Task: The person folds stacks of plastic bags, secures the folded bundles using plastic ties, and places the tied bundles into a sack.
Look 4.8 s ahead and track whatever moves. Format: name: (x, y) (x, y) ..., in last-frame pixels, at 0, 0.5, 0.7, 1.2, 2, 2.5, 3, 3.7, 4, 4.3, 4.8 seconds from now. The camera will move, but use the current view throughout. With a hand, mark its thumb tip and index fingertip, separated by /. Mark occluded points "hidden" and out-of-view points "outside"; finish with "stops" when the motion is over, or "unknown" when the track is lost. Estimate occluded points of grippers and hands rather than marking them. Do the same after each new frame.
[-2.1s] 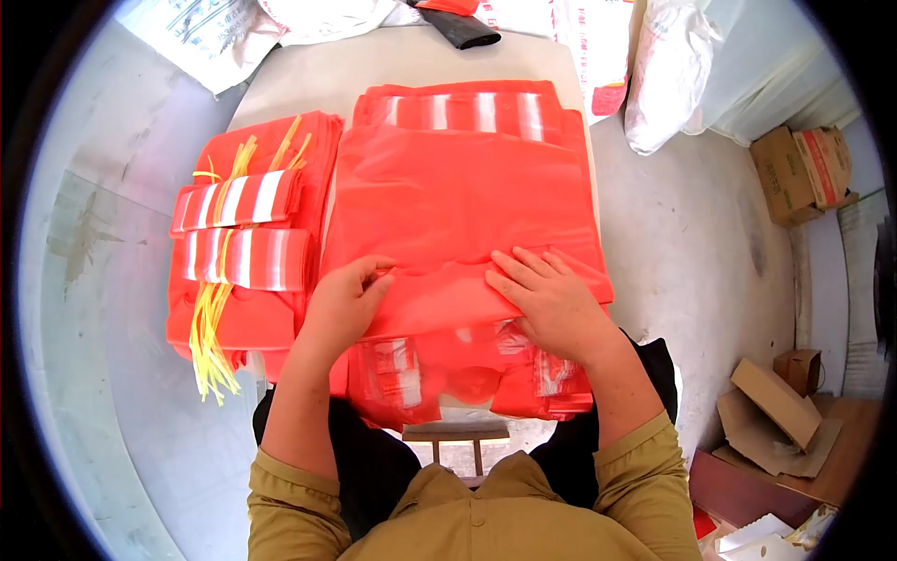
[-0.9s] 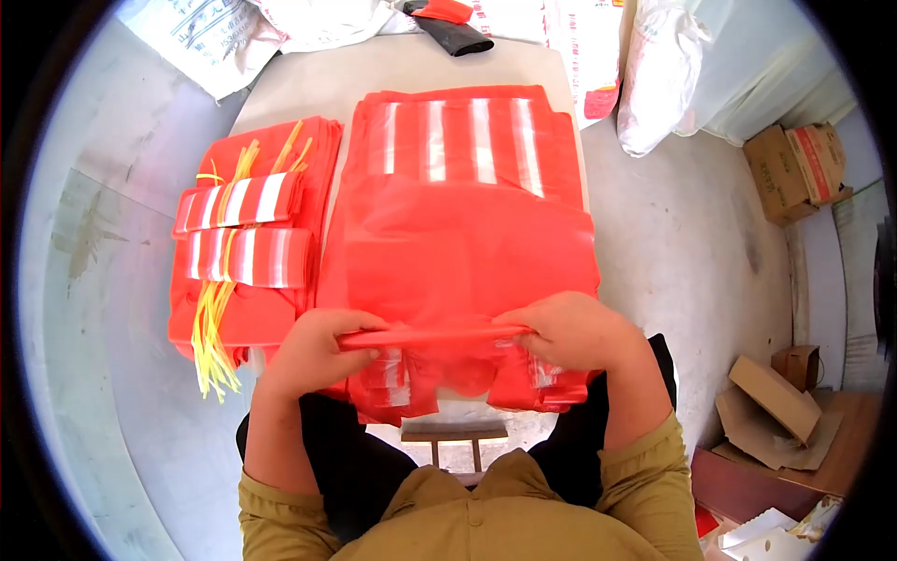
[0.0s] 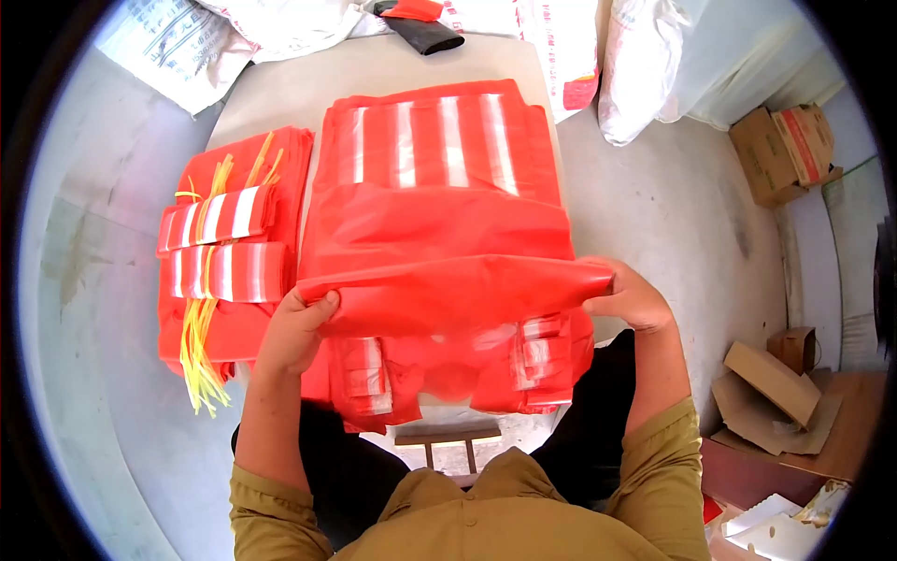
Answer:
bundle of red plastic bags: (448, 269) (449, 272) (447, 270) (449, 269) (445, 265) (450, 262) (447, 271) (454, 273) (456, 286) stops
left hand: (332, 292)/(340, 278) (332, 285)/(341, 274) (347, 308)/(347, 276) (337, 283)/(340, 265) (332, 275)/(338, 270) (333, 267)/(332, 278) (327, 274)/(313, 279) (426, 312)/(424, 257) (435, 332)/(433, 265) (442, 338)/(436, 266) (443, 338)/(435, 270)
right hand: (579, 301)/(563, 273) (562, 270)/(549, 252) (559, 265)/(545, 250) (563, 259)/(549, 245) (568, 298)/(584, 236) (570, 266)/(581, 236) (572, 292)/(580, 264) (527, 237)/(536, 218) (536, 268)/(529, 269) (501, 268)/(486, 263) (494, 286)/(473, 260)

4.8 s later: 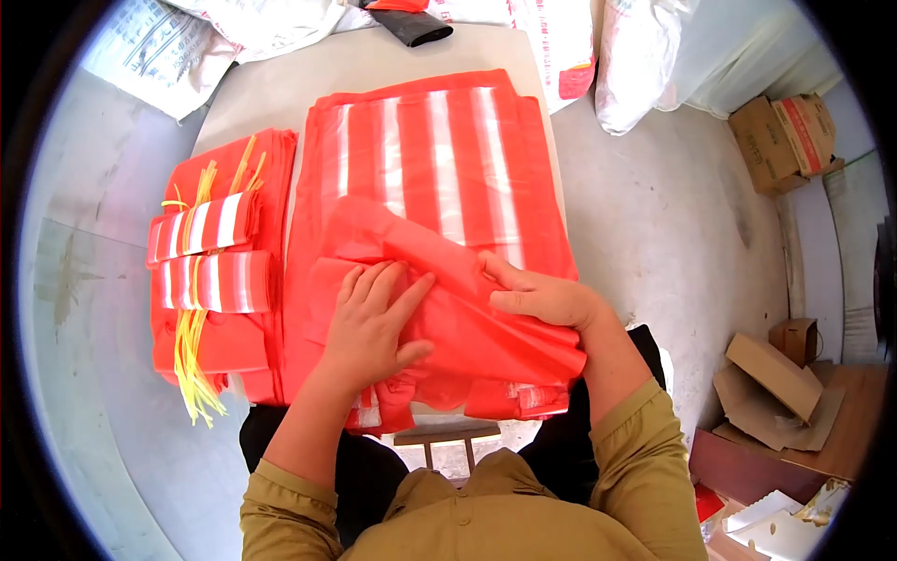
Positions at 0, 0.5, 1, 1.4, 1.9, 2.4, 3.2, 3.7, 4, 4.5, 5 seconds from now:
bundle of red plastic bags: (448, 300) (447, 302) (455, 296) (444, 293) (440, 291) (440, 266) (444, 272) (445, 275) (442, 273) (450, 278) (451, 281)
left hand: (433, 347)/(423, 276) (428, 341)/(415, 279) (426, 338)/(423, 278) (398, 317)/(396, 265) (352, 357)/(361, 288) (319, 342)/(325, 290) (325, 317)/(307, 285) (343, 366)/(320, 296) (346, 366)/(344, 308) (328, 366)/(339, 341) (317, 307)/(320, 305)
right hand: (485, 295)/(463, 264) (475, 307)/(454, 252) (451, 341)/(431, 290) (460, 305)/(460, 258) (497, 352)/(460, 316) (589, 284)/(576, 247) (574, 276)/(580, 240) (570, 296)/(567, 261) (569, 311)/(557, 268) (587, 287)/(567, 263) (584, 227)/(580, 213)

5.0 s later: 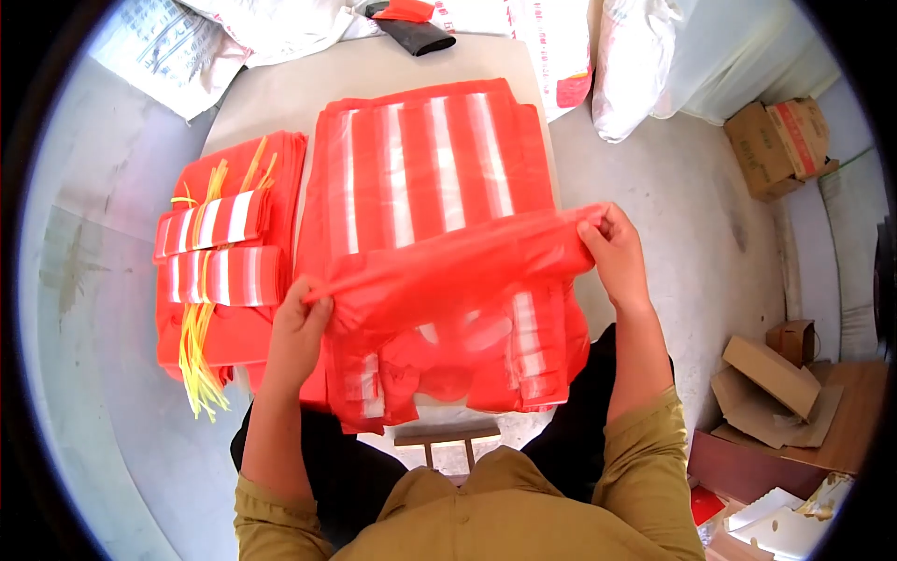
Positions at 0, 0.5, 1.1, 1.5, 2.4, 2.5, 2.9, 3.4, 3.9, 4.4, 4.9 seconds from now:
bundle of red plastic bags: (455, 273) (444, 255) (432, 261) (432, 261) (446, 260) (445, 260) (447, 255) (445, 245) (473, 216) (449, 246) (450, 246)
left hand: (327, 298)/(330, 296) (396, 301)/(392, 254) (348, 334)/(338, 326) (390, 286)/(385, 240) (393, 321)/(402, 267) (390, 320)/(398, 265) (381, 314)/(392, 261) (359, 288)/(371, 256) (421, 308)/(421, 282) (433, 347)/(421, 288) (462, 358)/(467, 319)
right hand: (579, 225)/(575, 212) (477, 297)/(457, 244) (507, 283)/(482, 239) (439, 285)/(424, 238) (476, 293)/(448, 260) (495, 287)/(467, 248) (502, 278)/(473, 240) (521, 250)/(502, 235) (517, 215)/(536, 167) (467, 278)/(464, 249) (444, 320)/(419, 274)

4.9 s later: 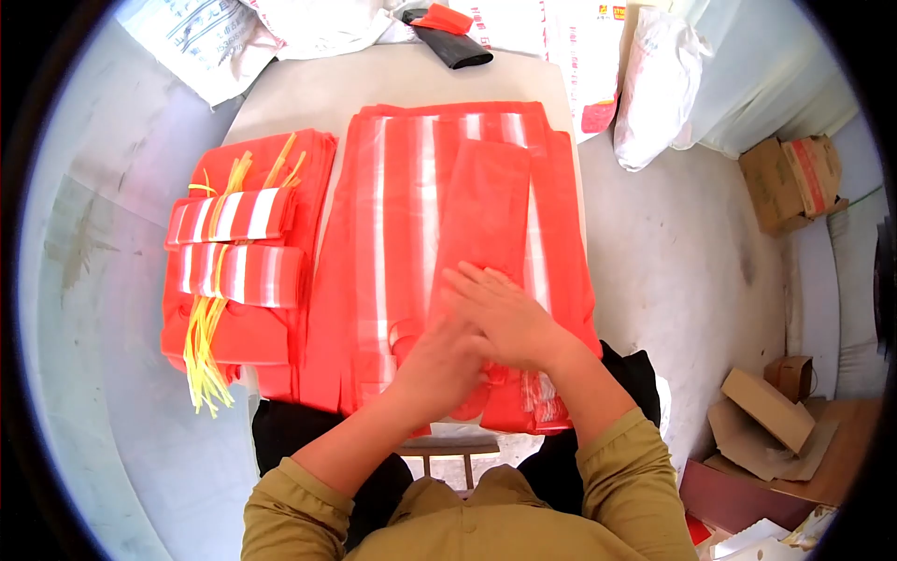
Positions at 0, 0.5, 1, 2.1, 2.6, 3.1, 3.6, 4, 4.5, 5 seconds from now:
bundle of red plastic bags: (479, 266) (479, 263) (480, 264) (482, 279) (481, 284) (472, 293) (473, 289) (485, 284) (444, 316) (402, 329)
yellow plastic tie: hidden hidden hidden hidden hidden hidden hidden (260, 337) (345, 318) (342, 321)
left hand: (481, 378)/(489, 340) (478, 373)/(501, 330) (482, 375)/(500, 332) (457, 377)/(472, 358) (442, 384)/(416, 305) (248, 321)/(232, 304) (201, 341)/(199, 345) (261, 336)/(269, 338) (422, 338)/(450, 340) (360, 330)/(393, 326)
right hand: (468, 340)/(447, 292) (455, 224)/(459, 178) (467, 196)/(473, 151) (496, 293)/(537, 244) (482, 312)/(503, 268) (466, 333)/(482, 280) (468, 331)/(475, 288) (477, 320)/(463, 305) (441, 341)/(441, 310) (457, 339)/(450, 319)

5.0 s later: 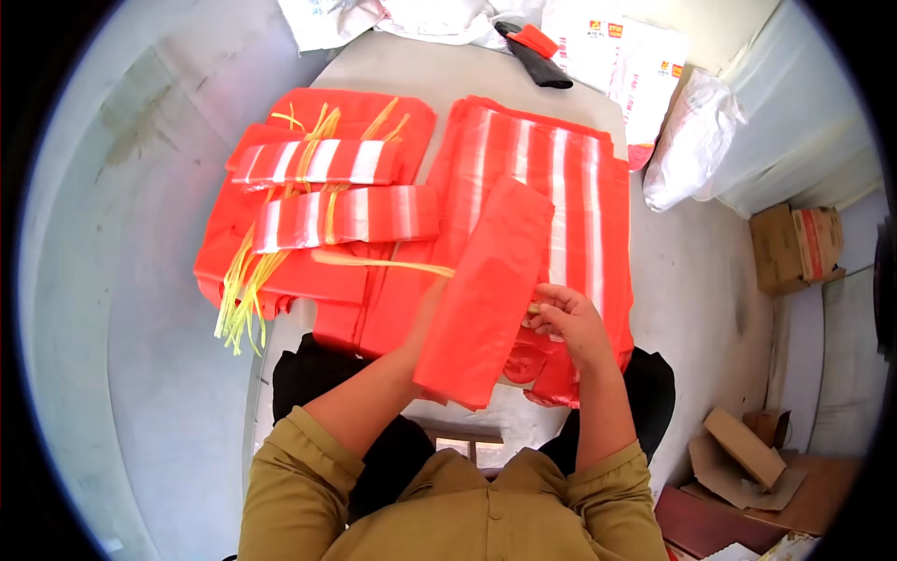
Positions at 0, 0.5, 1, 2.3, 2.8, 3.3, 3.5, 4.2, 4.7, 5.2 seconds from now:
yellow plastic tie: (442, 271) (491, 304) (504, 286) (531, 273) (511, 256) (511, 276) (508, 273) (488, 274) (500, 268) (510, 266)
left hand: (468, 278)/(495, 281) (435, 259)/(439, 271) (453, 251)/(452, 260) (511, 289)/(513, 283) (510, 262)/(510, 257) (500, 273)/(498, 270) (498, 270)/(493, 272) (468, 266)/(456, 267) (498, 271)/(498, 259) (500, 277)/(495, 278)
right hand: (541, 304)/(532, 289) (546, 317)/(545, 312) (583, 291)/(584, 292) (540, 264)/(530, 250) (521, 284)/(534, 242) (519, 283)/(515, 274) (513, 282)/(514, 276) (508, 263)/(515, 273) (495, 275)/(496, 275) (508, 271)/(504, 270)

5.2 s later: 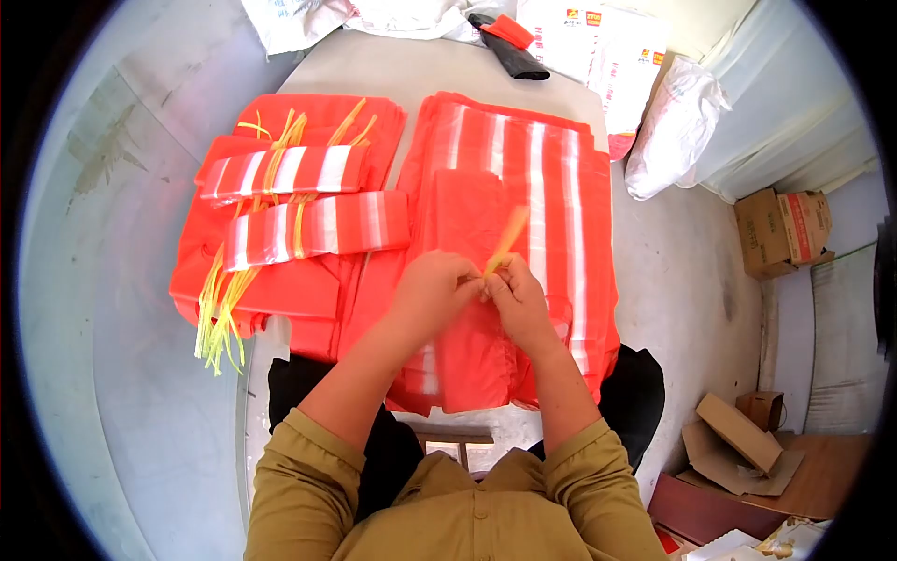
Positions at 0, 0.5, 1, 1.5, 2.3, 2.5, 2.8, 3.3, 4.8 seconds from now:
bundle of red plastic bags: (471, 290) (471, 290) (471, 290) (471, 290) (471, 290) (472, 297) (431, 306) (474, 327) (603, 448)
yellow plastic tie: (488, 273) (485, 278) (484, 282) (484, 286) (475, 292) (475, 292) (442, 299) (481, 316) (601, 448)
left hand: (478, 286)/(473, 287) (476, 289)/(468, 288) (476, 287)/(466, 286) (471, 283)/(466, 282) (447, 286)/(439, 278) (451, 303)/(443, 290) (431, 284)/(436, 272) (458, 302)/(463, 291) (477, 297)/(484, 261)
right hand: (486, 278)/(483, 277) (487, 284)/(483, 272) (490, 289)/(487, 277) (481, 291)/(478, 282) (502, 302)/(523, 260) (500, 296)/(522, 249) (461, 304)/(478, 244) (486, 367)/(469, 336) (594, 467)/(617, 452)

